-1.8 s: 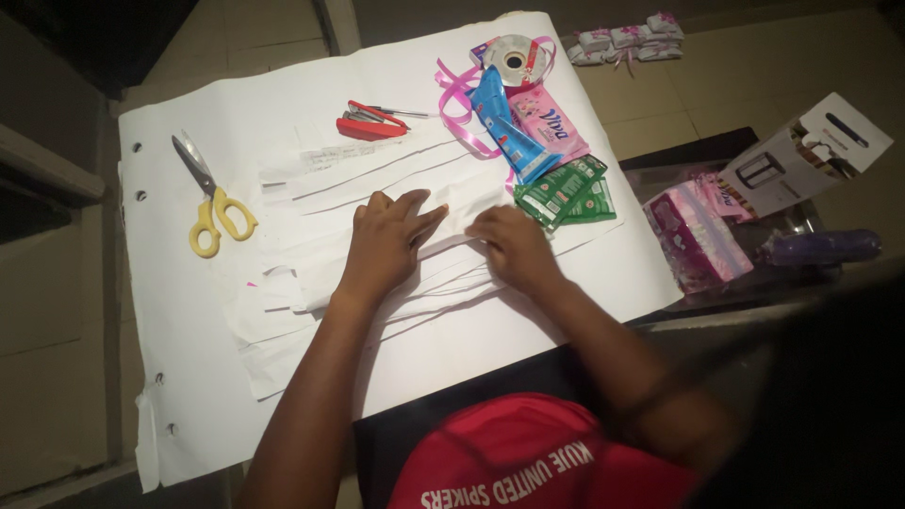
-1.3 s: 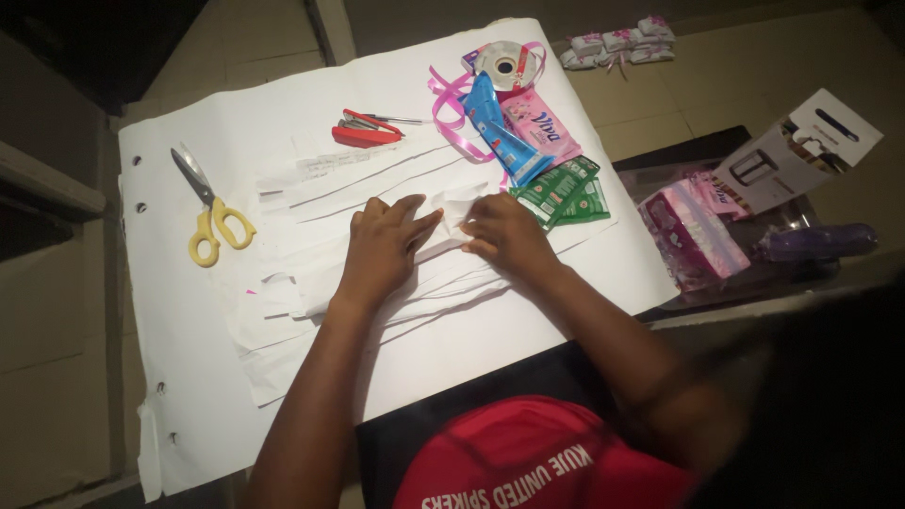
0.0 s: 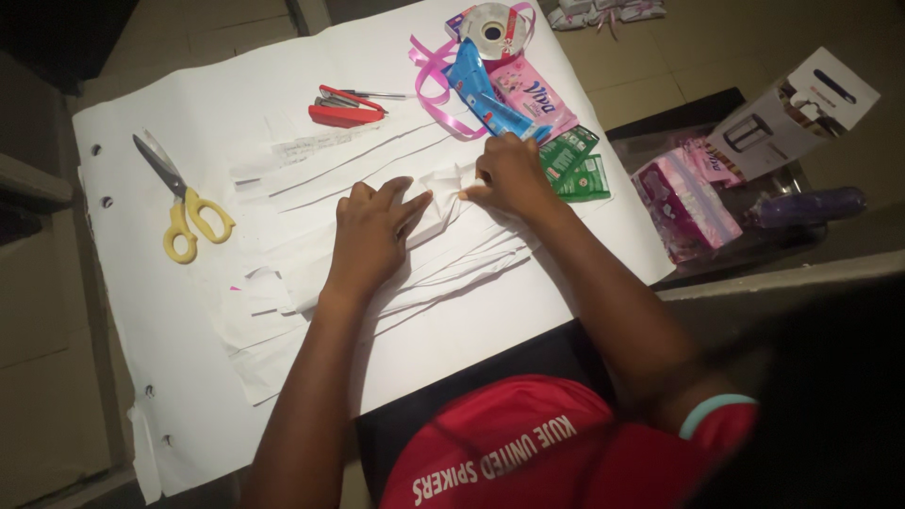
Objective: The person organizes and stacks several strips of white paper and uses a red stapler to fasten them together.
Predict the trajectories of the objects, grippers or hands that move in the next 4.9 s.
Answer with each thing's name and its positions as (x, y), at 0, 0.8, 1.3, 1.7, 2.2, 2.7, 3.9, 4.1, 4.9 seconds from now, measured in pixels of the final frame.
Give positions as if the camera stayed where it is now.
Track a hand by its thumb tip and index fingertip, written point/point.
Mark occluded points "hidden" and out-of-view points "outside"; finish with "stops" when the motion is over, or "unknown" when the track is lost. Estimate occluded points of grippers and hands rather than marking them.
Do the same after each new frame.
right hand: (462, 205)/(488, 188) (484, 171)/(481, 160) (454, 187)/(459, 161) (448, 190)/(441, 176) (447, 192)/(445, 189) (445, 207)/(448, 197) (471, 201)/(465, 194) (469, 195)/(476, 189) (476, 180)/(481, 170)

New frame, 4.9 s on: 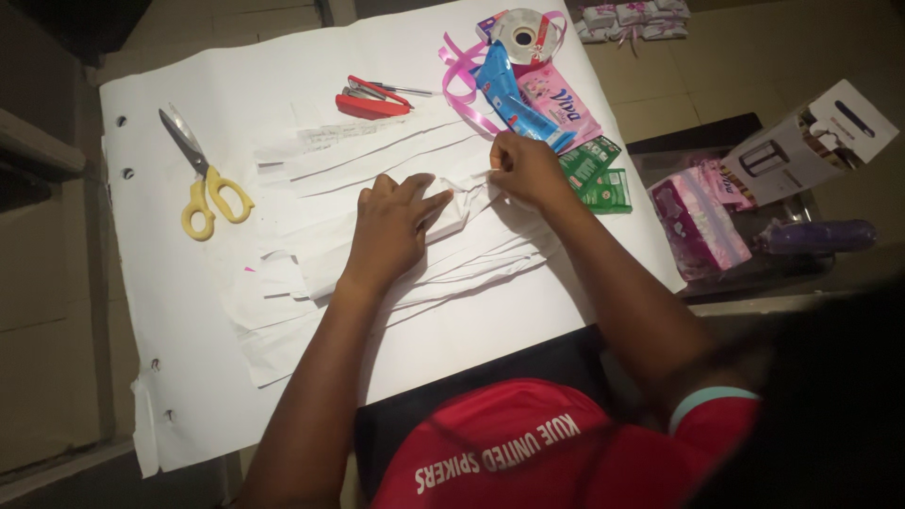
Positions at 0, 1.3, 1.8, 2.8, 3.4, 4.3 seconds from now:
folded white paper parcel: (393, 235) (373, 234) (373, 238) (371, 242) (387, 215) (419, 179)
left hand: (430, 217)/(453, 197) (414, 218)/(406, 162) (414, 215)/(406, 158) (428, 226)/(417, 218) (441, 253)/(426, 223) (380, 206)/(386, 195)
right hand: (495, 179)/(502, 169) (415, 213)/(405, 175) (426, 212)/(421, 187) (429, 210)/(443, 185) (442, 231)/(471, 213) (390, 261)/(394, 244)

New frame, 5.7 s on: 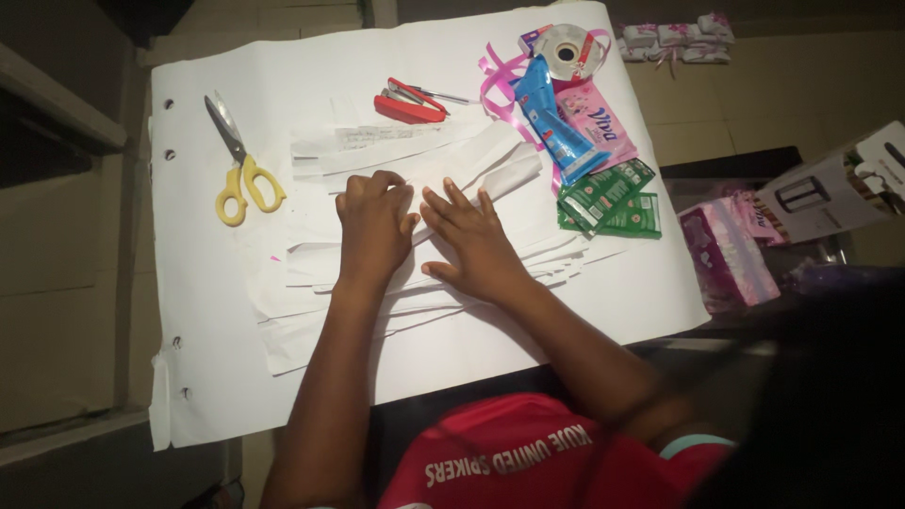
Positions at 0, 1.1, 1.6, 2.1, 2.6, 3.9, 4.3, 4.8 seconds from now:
folded white paper parcel: (447, 187) (444, 197) (437, 194) (433, 197) (439, 202) (445, 203) (439, 206) (443, 192)
red stapler: (409, 103) (409, 103) (396, 96) (455, 141) (445, 165) (440, 176) (432, 175) (484, 200)
left hand: (418, 220)/(412, 192) (418, 220)/(410, 193) (417, 219)/(408, 193) (414, 221)/(399, 176) (416, 223)/(415, 186) (417, 222)/(420, 194) (416, 223)/(411, 192) (419, 222)/(408, 204)
right hand: (429, 272)/(424, 211) (423, 171)/(421, 154) (400, 121)/(397, 72) (444, 143)/(441, 131) (438, 180)/(444, 161) (439, 191)/(432, 166) (438, 189)/(445, 175) (485, 216)/(489, 198)

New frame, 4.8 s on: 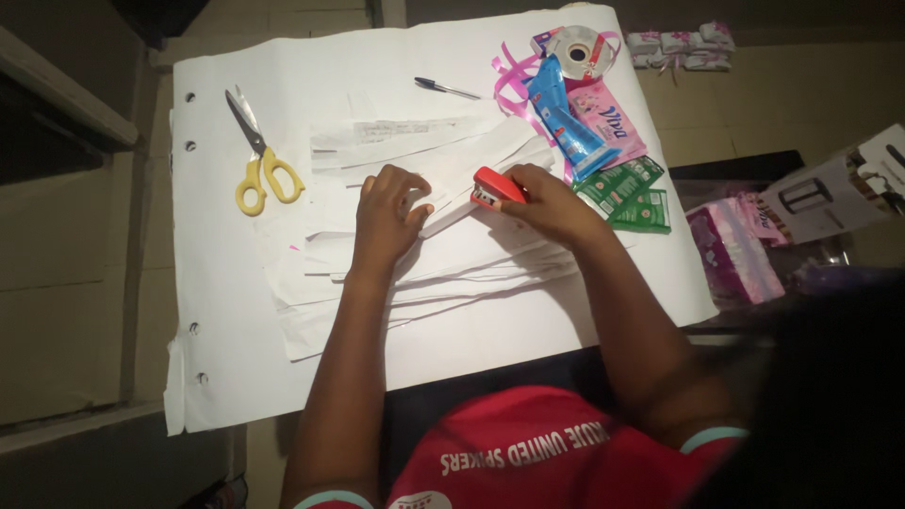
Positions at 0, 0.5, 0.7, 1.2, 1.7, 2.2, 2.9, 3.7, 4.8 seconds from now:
folded white paper parcel: (457, 182) (454, 184) (454, 184) (453, 187) (452, 193) (453, 185) (452, 182) (456, 174) (483, 172)
red stapler: (498, 189) (481, 185) (474, 186) (459, 189) (462, 217) (459, 216) (528, 125) (479, 103) (479, 103)
left hand: (433, 211)/(423, 192) (441, 219)/(424, 188) (440, 216)/(424, 187) (440, 213)/(421, 187) (436, 217)/(420, 190) (438, 216)/(420, 189) (437, 218)/(419, 192) (439, 215)/(436, 174) (475, 188)/(468, 188)
right hand: (498, 206)/(501, 190) (481, 204)/(498, 189) (475, 202)/(487, 188) (455, 185)/(474, 188) (445, 196)/(461, 190) (443, 196)/(463, 189) (510, 141)/(530, 110) (485, 197)/(481, 180) (482, 246)/(483, 194)

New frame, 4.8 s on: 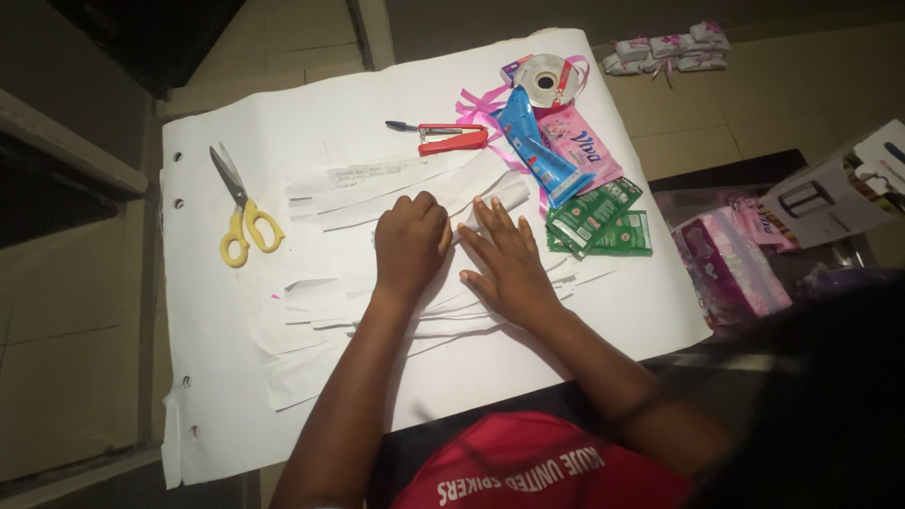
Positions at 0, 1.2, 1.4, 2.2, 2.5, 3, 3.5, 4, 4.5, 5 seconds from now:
folded white paper parcel: (455, 206) (451, 206) (450, 207) (438, 207) (438, 204) (434, 207) (431, 211) (429, 216) stops
left hand: (449, 223)/(442, 224) (461, 235)/(459, 219) (461, 234)/(462, 218) (463, 230)/(470, 215) (460, 232)/(468, 220) (455, 232)/(466, 221) (457, 234)/(466, 224) (458, 234)/(465, 224) (457, 235)/(466, 219) (453, 237)/(466, 212)
right hand: (462, 279)/(458, 228) (493, 239)/(487, 217) (484, 232)/(476, 214) (473, 214)/(484, 199) (473, 207)/(489, 184) (473, 198)/(497, 167) (474, 170)/(468, 152) (465, 183)/(463, 181) (460, 200)/(467, 199) (475, 203)/(461, 196)

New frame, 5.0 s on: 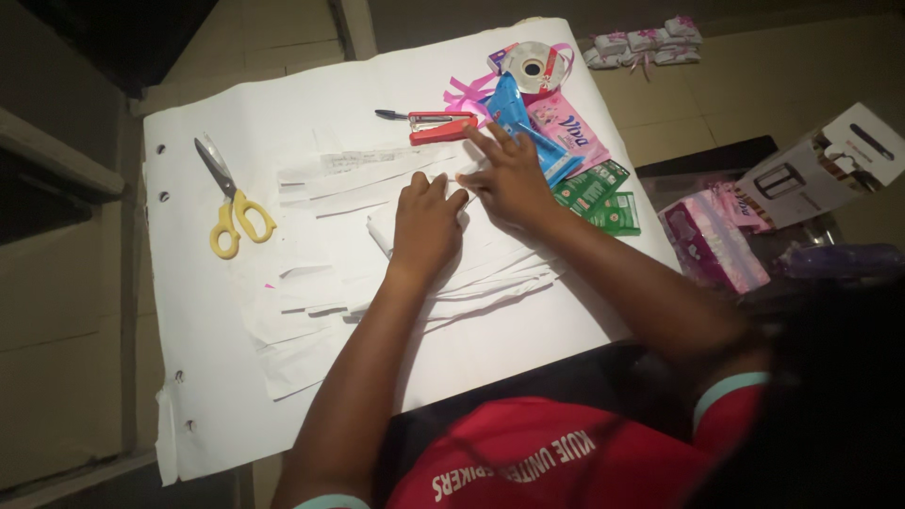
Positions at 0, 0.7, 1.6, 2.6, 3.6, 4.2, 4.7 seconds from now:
folded white paper parcel: (424, 206) (426, 207) (421, 208) (415, 213) (399, 227) (396, 229) (408, 229)
left hand: (452, 221)/(464, 196) (452, 223)/(464, 204) (451, 222)/(462, 203) (451, 216)/(423, 155) (377, 200)/(362, 145) (396, 222)/(394, 199) (402, 216)/(389, 199)
right hand: (473, 189)/(459, 182) (473, 183)/(476, 151) (479, 172)/(484, 155) (439, 165)/(442, 159) (411, 202)/(411, 192) (405, 219)/(399, 201) (447, 245)/(415, 212)

